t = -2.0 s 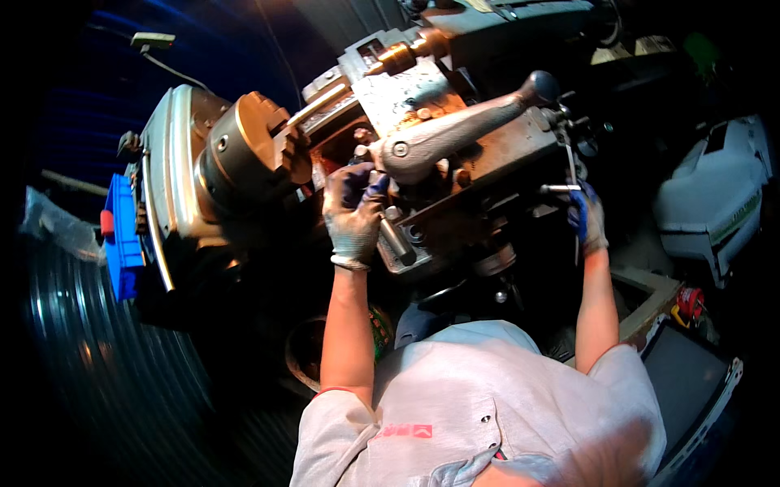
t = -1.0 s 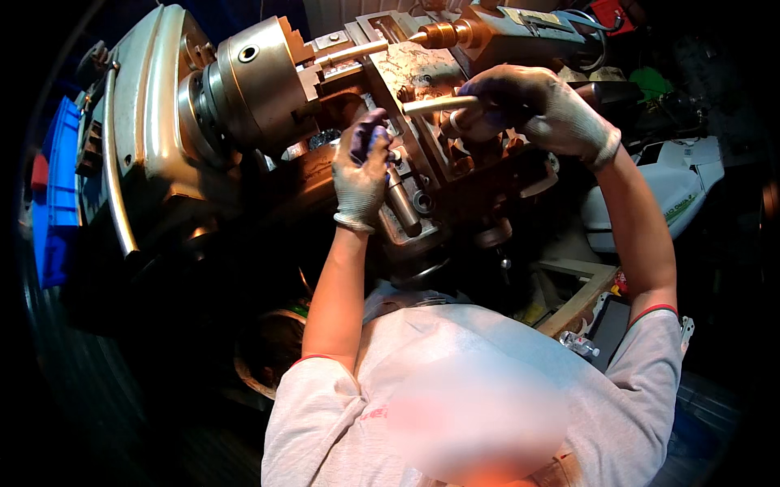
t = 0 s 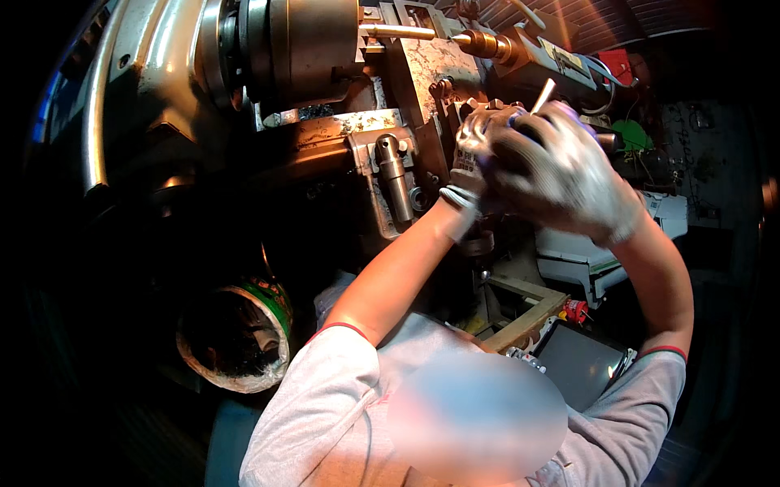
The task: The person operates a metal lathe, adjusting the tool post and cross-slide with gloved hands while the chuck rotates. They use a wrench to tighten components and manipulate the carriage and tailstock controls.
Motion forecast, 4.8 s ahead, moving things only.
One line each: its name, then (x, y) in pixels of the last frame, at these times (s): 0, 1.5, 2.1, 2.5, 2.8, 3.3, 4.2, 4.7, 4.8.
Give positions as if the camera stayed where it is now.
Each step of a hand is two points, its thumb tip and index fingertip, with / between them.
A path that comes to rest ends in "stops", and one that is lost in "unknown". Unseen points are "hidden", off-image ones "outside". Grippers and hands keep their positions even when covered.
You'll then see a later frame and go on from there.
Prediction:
steel T-handle socket wrench: (529, 118) (544, 122) (542, 122) (541, 122) (537, 131) (505, 131) (502, 98) stops
tool post with large clamping lever: (500, 140) (500, 128) (471, 117) (495, 122) (490, 129) (513, 133) stops
left hand: (533, 150)/(522, 108) (529, 147)/(521, 112) (540, 137)/(531, 110) (519, 148)/(511, 113) (548, 160)/(524, 103) (523, 113)/(531, 106) (501, 113)/(489, 93) (494, 128)/(492, 96) (489, 128)/(490, 96)
right hand: (511, 189)/(482, 156) (533, 100)/(507, 70) (506, 169)/(451, 108) (495, 57)/(479, 20) (515, 72)/(514, 58) (522, 73)/(517, 56) (506, 99)/(515, 80) (510, 103)/(518, 93) (510, 105)/(519, 96)

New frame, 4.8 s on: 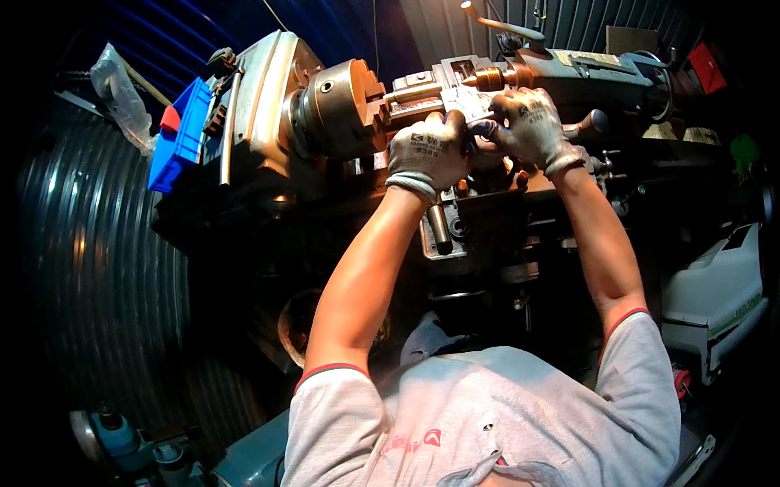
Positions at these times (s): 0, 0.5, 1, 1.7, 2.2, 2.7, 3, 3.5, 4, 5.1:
steel T-handle socket wrench: (473, 124) (503, 187) (615, 254) (604, 240) (609, 230) (606, 233) (612, 240) (614, 237) (612, 240) (611, 244)
small dark metal gear: (216, 121) (216, 121) (216, 121) (216, 121) (216, 121) (216, 121) (216, 121) (224, 111) (201, 127) hidden
left hand: (467, 151)/(454, 123) (450, 207)/(457, 173) (468, 265)/(476, 236) (451, 219)/(433, 194) (447, 210)/(416, 189) (458, 223)/(427, 209) (462, 231)/(430, 192) (234, 113)/(233, 76) (210, 134)/(213, 108) (412, 75)/(401, 71)
right hand: (483, 126)/(501, 116) (525, 202)/(512, 151) (620, 249)/(615, 250) (596, 230)/(609, 218) (594, 236)/(612, 219) (593, 232)/(611, 216) (599, 237)/(613, 222) (599, 242)/(614, 230) stops

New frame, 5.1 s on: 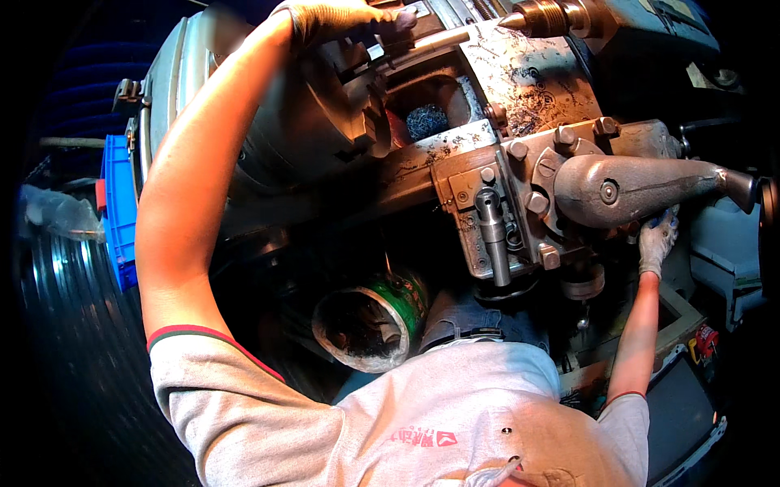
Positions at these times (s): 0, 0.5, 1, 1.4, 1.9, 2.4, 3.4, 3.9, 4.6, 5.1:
small dark metal gear: hidden hidden hidden hidden (379, 9) (384, 10) (387, 10) (239, 80) (131, 188) (146, 168)
left hand: (408, 21)/(383, 15) (405, 28)/(379, 26) (404, 35)/(383, 22) (401, 35)/(382, 18) (404, 38)/(387, 25) (401, 37)/(389, 25) (402, 42)/(389, 23) (193, 24)/outside (128, 181)/(118, 172) (135, 189)/(133, 179)
right hand: (655, 216)/(672, 202) (654, 221)/(673, 205) (646, 224)/(671, 207) (647, 221)/(672, 207) (651, 224)/(669, 217) (649, 227)/(669, 220) (647, 229)/(667, 222) (650, 221)/(671, 210) (653, 208)/(672, 190) (649, 217)/(668, 200)

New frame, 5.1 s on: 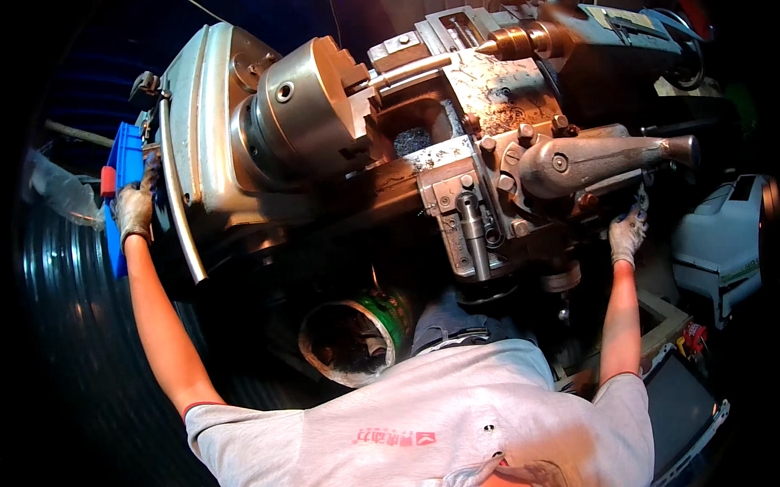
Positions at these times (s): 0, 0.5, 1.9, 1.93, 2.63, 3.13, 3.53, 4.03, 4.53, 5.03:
steel ring bearing: (492, 236) (492, 236) (492, 236) (492, 236) (487, 233) (482, 253) hidden hidden hidden hidden
left hand: (138, 183)/(137, 174) (178, 272)/(137, 238) (475, 270)/(467, 243) (480, 269)/(474, 241) (491, 246)/(489, 229) (492, 267)/(475, 233) (376, 19)/outside (426, 30)/(412, 21) (413, 20)/(401, 9) (423, 19)/(412, 13)
right hand: (622, 218)/(638, 201) (619, 213)/(637, 196) (621, 206)/(638, 190) (621, 207)/(639, 192) (621, 211)/(639, 195) (621, 214)/(638, 199) (622, 220)/(639, 204) (625, 230)/(644, 217) (625, 231)/(642, 214) (626, 222)/(642, 208)

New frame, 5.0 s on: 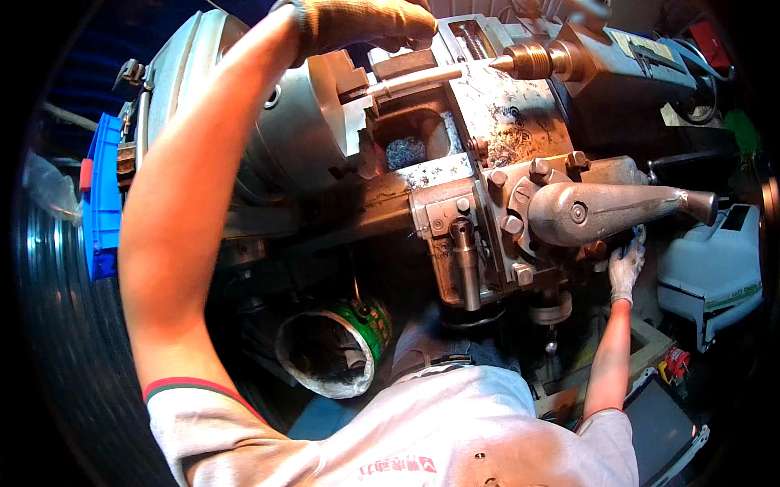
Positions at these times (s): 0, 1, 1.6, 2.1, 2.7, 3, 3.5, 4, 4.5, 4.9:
left hand: (436, 27)/(422, 18) (410, 64)/(410, 43) (409, 59)/(412, 45) (414, 62)/(417, 47) (417, 62)/(421, 47) (413, 64)/(414, 46) (413, 55)/(408, 31) (448, 284)/(438, 244) (477, 281)/(480, 266) (476, 291)/(482, 278)
right hand: (619, 250)/(636, 237) (619, 249)/(637, 235) (618, 252)/(636, 238) (620, 253)/(639, 239) (619, 255)/(637, 241) (618, 257)/(636, 243) (617, 252)/(636, 240) (616, 245)/(635, 231) (612, 240)/(631, 224) (612, 238)/(630, 220)

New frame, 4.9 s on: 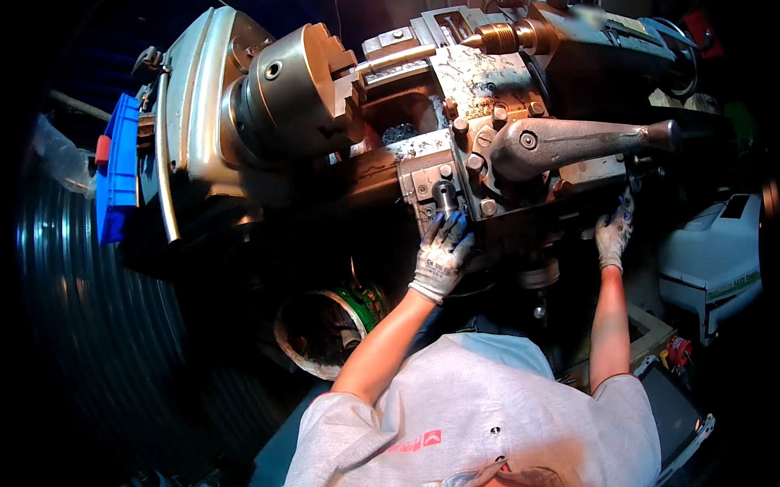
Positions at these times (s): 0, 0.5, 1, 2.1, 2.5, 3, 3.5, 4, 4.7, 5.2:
steel T-handle socket wrench: (625, 209) (626, 213) (611, 233) stops
dark carriage handwheel: (469, 287) (469, 287) (468, 294) (462, 296) stops
left hand: (466, 254)/(471, 240) (424, 316)/(413, 305) (490, 311)/(491, 305) (467, 293)/(459, 294) (472, 316)/(475, 319) (472, 284)/(476, 280) (497, 293)/(506, 288) (455, 318)/(462, 317) (451, 315)/(445, 312) (451, 314)/(445, 317)
right hand: (605, 215)/(622, 196) (605, 221)/(623, 206) (603, 287)/(607, 277) (536, 328)/(541, 321) (527, 343)/(543, 319) (520, 344)/(518, 338) (545, 331)/(545, 322) (547, 314)/(544, 311) (519, 332)/(518, 329) (530, 325)/(531, 321)

